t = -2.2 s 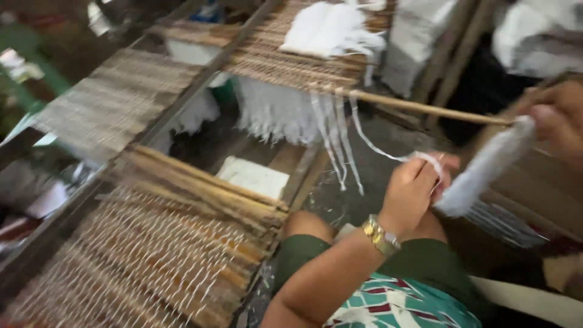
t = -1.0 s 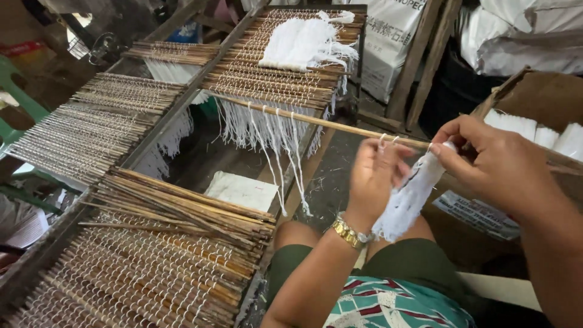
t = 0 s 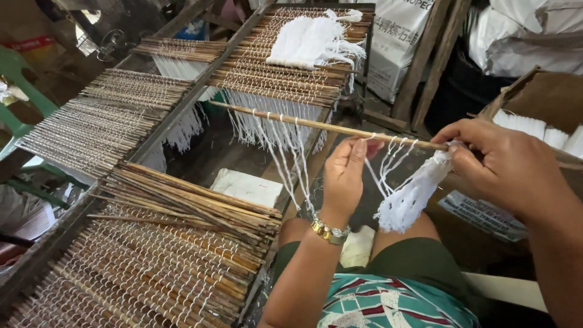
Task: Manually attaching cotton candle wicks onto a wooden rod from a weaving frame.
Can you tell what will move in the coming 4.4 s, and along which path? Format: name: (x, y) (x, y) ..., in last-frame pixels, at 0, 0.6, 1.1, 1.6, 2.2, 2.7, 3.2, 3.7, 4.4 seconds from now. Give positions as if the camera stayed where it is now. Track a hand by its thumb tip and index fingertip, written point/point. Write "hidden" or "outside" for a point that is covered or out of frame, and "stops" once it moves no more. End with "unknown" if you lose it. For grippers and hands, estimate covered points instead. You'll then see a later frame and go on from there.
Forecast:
thin wooden rod with wicks: (328, 127) (322, 116) (340, 106) (379, 81) (334, 110) (331, 140) (329, 135) (364, 121) (349, 127)
bundle of white cotton wicks: (414, 191) (408, 192) (434, 177) (457, 150) (435, 196) (465, 207) (479, 205) (483, 206) (488, 206)
left hand: (362, 144)/(376, 142) (357, 133)/(359, 142) (320, 130)/(335, 148) (391, 172)/(394, 175) (450, 158)/(449, 157) (466, 179)/(471, 177) (436, 168)/(442, 174) (467, 159)/(469, 162) (486, 173)/(489, 177)
right hand: (457, 151)/(439, 146) (434, 146)/(431, 143) (459, 124)/(457, 126) (482, 91)/(478, 93) (480, 135)/(474, 134) (475, 167)/(504, 178) (488, 166)/(514, 173) (523, 162)/(507, 155) (501, 161)/(524, 174)

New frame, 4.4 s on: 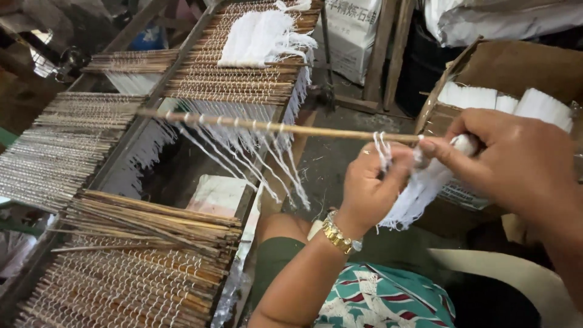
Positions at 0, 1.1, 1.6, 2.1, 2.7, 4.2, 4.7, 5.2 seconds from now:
thin wooden rod with wicks: (282, 128) (295, 106) (331, 105) (351, 120) (286, 124) (252, 112) (252, 119) (254, 114)
bundle of white cotton wicks: (421, 189) (410, 191) (431, 166) (438, 172) (409, 191) (417, 186) (414, 182) (417, 178)
left hand: (408, 159)/(415, 162) (330, 123)/(337, 134) (319, 141)/(329, 161) (389, 177)/(397, 172) (414, 154)/(418, 149) (409, 152)/(412, 147) (379, 144)/(385, 141) (365, 141)/(366, 133)
right hand: (426, 144)/(450, 153) (432, 133)/(420, 125) (458, 115)/(455, 114) (463, 134)/(459, 128) (441, 131)/(438, 130) (420, 143)/(429, 142) (421, 139)/(441, 141) (432, 140)/(413, 125)

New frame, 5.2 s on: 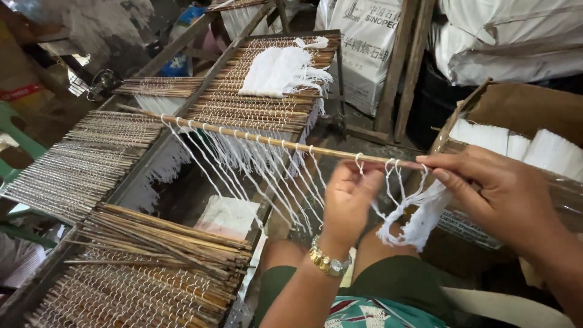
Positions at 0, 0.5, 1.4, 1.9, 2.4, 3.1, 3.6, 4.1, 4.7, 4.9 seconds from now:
thin wooden rod with wicks: (271, 141) (275, 138) (343, 128) (307, 137) (288, 139) (282, 145) (282, 149) (270, 150) (242, 159) (181, 166)
bundle of white cotton wicks: (426, 211) (418, 227) (462, 205) (419, 211) (422, 203) (429, 218) (421, 218) (421, 217) (400, 223) (397, 213)
left hand: (376, 173)/(377, 165) (357, 166)/(364, 183) (368, 229)/(370, 237) (402, 161)/(412, 149) (417, 179)/(420, 180) (401, 178)/(405, 174) (413, 184)/(422, 178) (425, 198)/(428, 190) (353, 175)/(369, 174) (286, 169)/(305, 167)
right hand: (441, 176)/(423, 161) (433, 184)/(414, 167) (476, 149)/(473, 142) (456, 162)/(441, 158) (445, 169)/(437, 164) (437, 175)/(435, 169) (424, 182)/(432, 171) (434, 178)/(435, 174) (422, 188)/(417, 181) (452, 175)/(444, 163)

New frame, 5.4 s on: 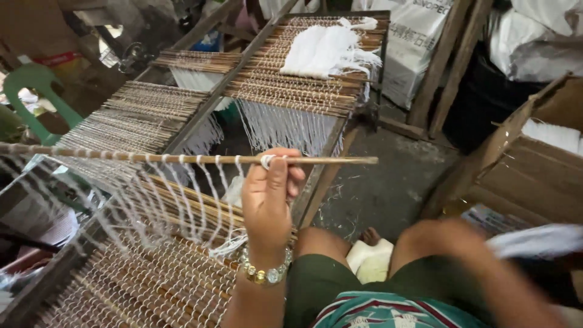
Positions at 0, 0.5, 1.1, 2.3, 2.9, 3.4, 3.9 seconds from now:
thin wooden rod with wicks: (182, 159) (223, 147) (243, 140) (222, 141) (251, 80) (267, 82) (274, 82)
bundle of white cotton wicks: (537, 242) (448, 264) stops
left hand: (282, 162)/(300, 158) (347, 160)/(363, 155) (396, 170)/(399, 165) (361, 164)/(372, 182) (334, 203)/(349, 223) (354, 246)/(359, 250) (353, 247)/(359, 251)
right hand: (427, 260)/(437, 252) (453, 158)/(433, 148) (407, 153)/(413, 150) (423, 164)/(409, 152) (414, 103)/(388, 85) unknown

